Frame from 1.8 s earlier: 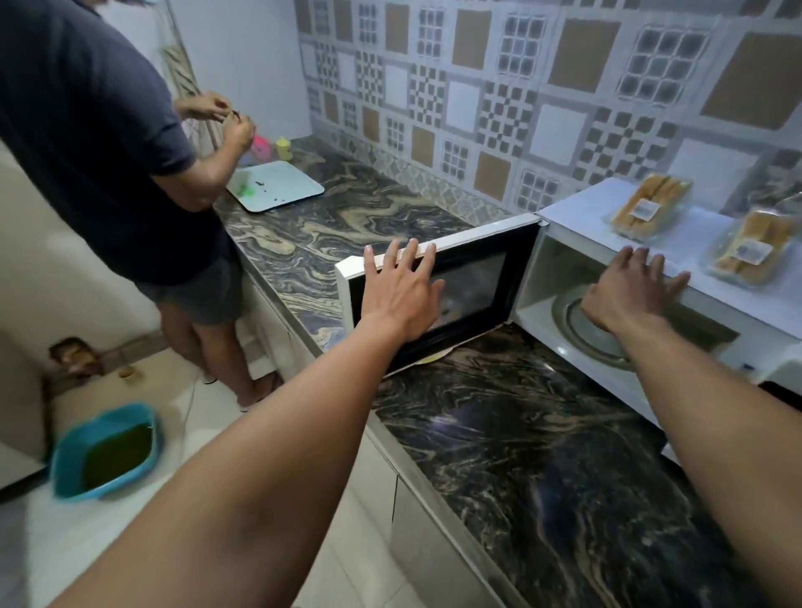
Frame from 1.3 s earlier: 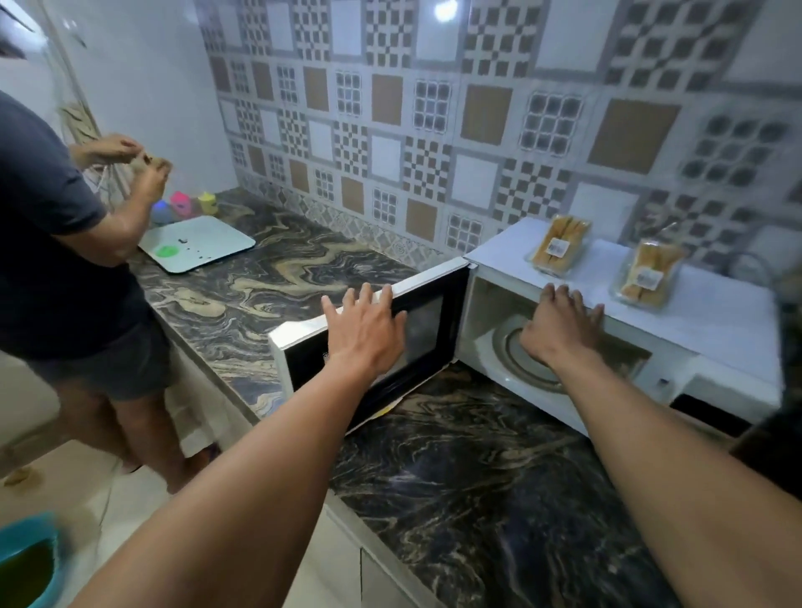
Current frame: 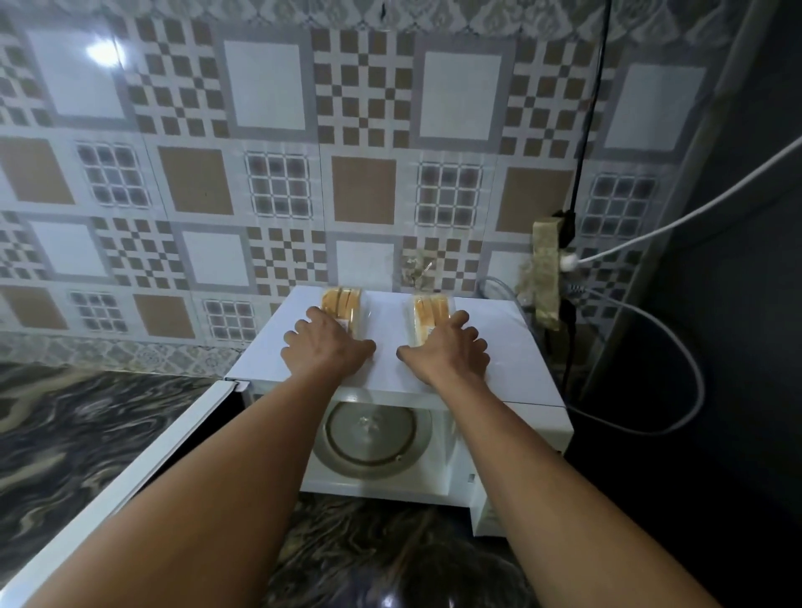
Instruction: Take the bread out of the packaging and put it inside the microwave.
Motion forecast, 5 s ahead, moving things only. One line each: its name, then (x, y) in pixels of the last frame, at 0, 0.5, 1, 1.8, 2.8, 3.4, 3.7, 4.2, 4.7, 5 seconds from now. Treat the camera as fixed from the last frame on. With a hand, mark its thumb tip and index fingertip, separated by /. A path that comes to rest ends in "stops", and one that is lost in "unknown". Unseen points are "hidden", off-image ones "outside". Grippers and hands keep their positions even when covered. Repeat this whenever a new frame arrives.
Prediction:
clear plastic clamshell container: (341, 313) (326, 344) (289, 488) (301, 606) (293, 606) stops
clear plastic clamshell container: (431, 318) (444, 346) (455, 493) outside outside outside outside outside outside outside
stack of bread slices: (340, 308) (325, 338) (286, 481) (296, 604) (288, 607) stops
stack of bread slices: (431, 315) (443, 343) (454, 504) outside outside outside stops
left hand: (372, 344)/(315, 315) (360, 378)/(301, 354) (341, 546)/(250, 509) outside outside outside outside outside outside outside/(420, 561)
right hand: (400, 350)/(455, 322) (409, 387)/(471, 352) (404, 553)/(505, 489) outside outside outside outside outside outside outside

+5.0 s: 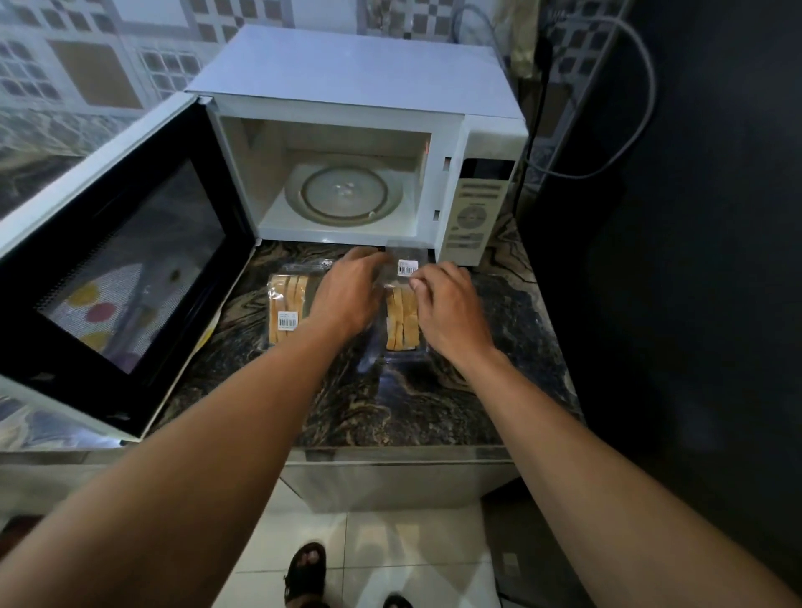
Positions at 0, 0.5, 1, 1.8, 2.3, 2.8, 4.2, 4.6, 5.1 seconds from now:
clear plastic clamshell container: (403, 305) (402, 280) (400, 278) (409, 307) (411, 310) (401, 303) stops
stack of bread slices: (402, 317) (400, 303) (399, 301) (430, 293) (465, 266) (408, 212) (365, 183) stops
left hand: (386, 286)/(390, 250) (384, 237)/(391, 221) (383, 236)/(388, 226) (387, 268)/(393, 240) (368, 324)/(388, 283) (387, 312)/(382, 287) (375, 286)/(371, 266) (375, 341)/(382, 323) (257, 374)/(258, 370)
right hand: (419, 279)/(414, 281) (395, 316)/(420, 307) (390, 318)/(415, 312) (422, 312)/(448, 313) (459, 288)/(483, 287) (398, 233)/(423, 229) (374, 205)/(379, 208) (355, 246)/(361, 245) (290, 345)/(290, 339)

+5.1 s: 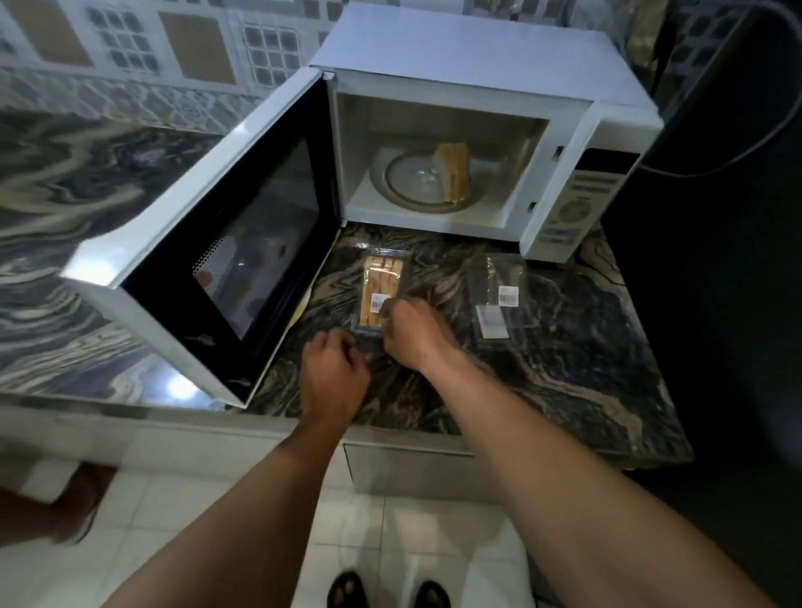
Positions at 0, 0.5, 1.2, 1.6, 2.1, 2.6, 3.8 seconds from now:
clear plastic clamshell container: (381, 291) (384, 293) (390, 292) (393, 284) (395, 272) (392, 260) (372, 274)
stack of bread slices: (380, 290) (380, 290) (380, 290) (380, 290) (390, 290) (390, 278) (438, 263)
left hand: (351, 354)/(351, 351) (381, 336)/(366, 325) (382, 340)/(367, 327) (359, 299)/(344, 271) (377, 239)/(385, 221) (377, 219)/(374, 198) (353, 274)/(363, 240)
right hand: (389, 328)/(385, 323) (388, 332)/(388, 327) (391, 321)/(392, 309) (412, 287)/(399, 273) (393, 295)/(414, 272) (375, 294)/(409, 288) (424, 280)/(455, 285)

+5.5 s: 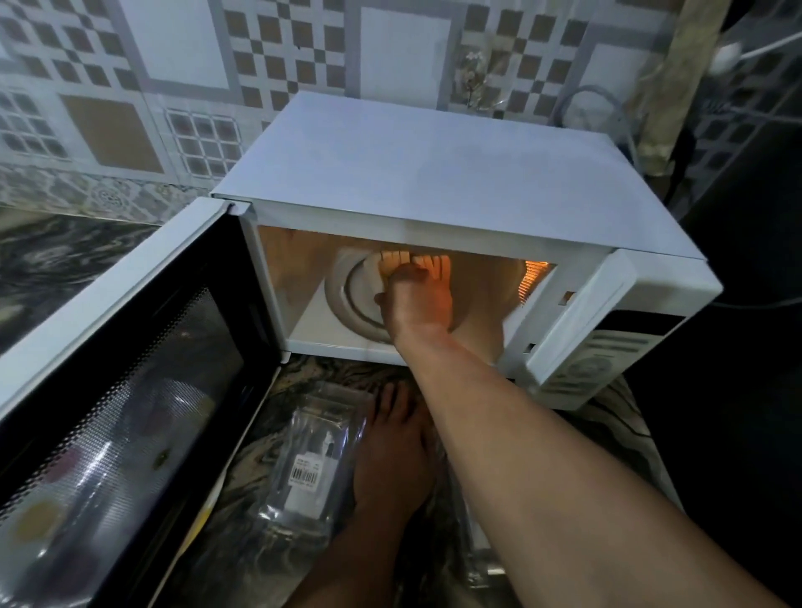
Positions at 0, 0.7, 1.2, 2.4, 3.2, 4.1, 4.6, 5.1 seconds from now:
clear plastic clamshell container: (313, 461) (313, 461) (312, 467) (333, 481) (342, 501) (342, 501) (347, 472) (341, 483)
clear plastic clamshell container: (479, 545) (479, 545) (479, 545) (479, 545) (501, 515) (493, 506) (488, 495) (570, 527)
stack of bread slices: (396, 267) (394, 289) stops
left hand: (429, 434)/(422, 392) (414, 513)/(415, 473) (259, 569)/(270, 579) (298, 534)/(299, 529) (489, 544)/(465, 558) (446, 534)/(429, 538) (390, 520)/(302, 496) (400, 588)/(279, 508)
right hand: (381, 287)/(387, 281) (349, 380)/(371, 394) (315, 501)/(361, 446) (356, 525)/(363, 539) (529, 549)/(546, 513) (521, 547)/(546, 514) (448, 552)/(525, 509) outside/(644, 548)

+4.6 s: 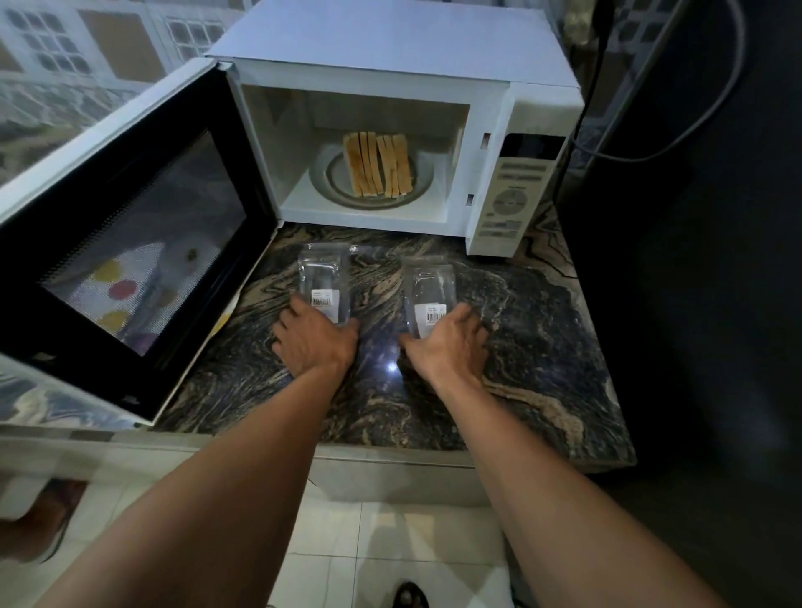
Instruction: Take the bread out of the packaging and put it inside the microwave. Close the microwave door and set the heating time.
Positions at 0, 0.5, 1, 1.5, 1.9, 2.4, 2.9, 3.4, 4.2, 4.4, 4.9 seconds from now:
white microwave door with dark window: (135, 248) (135, 248) (135, 248) (135, 248) (135, 248) (135, 248) (135, 248) (150, 268) (258, 237) (309, 221) (354, 181)
clear plastic clamshell container: (325, 286) (296, 218) (267, 28) outside outside stops
clear plastic clamshell container: (429, 298) (449, 243) (477, 53) (456, 15) (453, 8) stops
left hand: (357, 317)/(292, 301) (330, 264)/(261, 236) (313, 80)/(217, 61) (348, 36)/(285, 22) (374, 23)/(313, 11) (385, 17)/outside outside (77, 120)/(122, 115) (235, 130)/(233, 145) (310, 150)/(297, 116) (385, 124)/(346, 59)
right hand: (397, 333)/(458, 311) (402, 289)/(497, 265) (414, 102)/(540, 62) (416, 31)/(498, 11) (419, 31)/(488, 12) (414, 2)/outside (360, 2)/outside (57, 146)/(160, 106) (213, 226)/(263, 219) (353, 203)/(389, 170) (445, 138)/(471, 67)

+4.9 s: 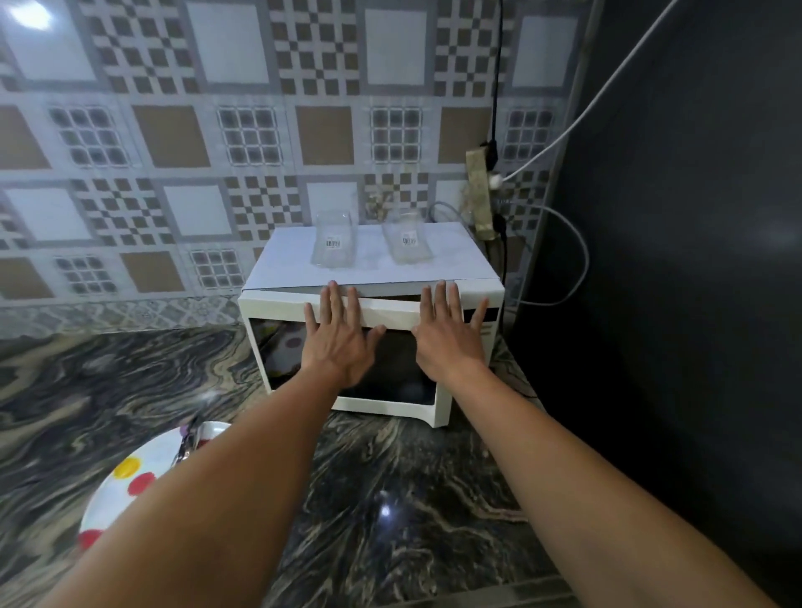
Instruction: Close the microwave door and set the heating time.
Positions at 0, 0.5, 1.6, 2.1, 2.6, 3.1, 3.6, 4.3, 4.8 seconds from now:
white microwave door with dark window: (357, 357) (354, 346) (342, 341) stops
left hand: (380, 323)/(348, 286) (393, 294)/(368, 271) (387, 296)/(368, 276) (434, 402)/(411, 374) (442, 425)/(420, 401) stops
right hand: (422, 325)/(431, 283) (427, 295)/(433, 270) (433, 303)/(433, 270) (475, 347)/(508, 305) (475, 351)/(496, 327) (474, 358)/(495, 333) (474, 365)/(493, 345) (464, 428)/(472, 403) (465, 429)/(473, 403)

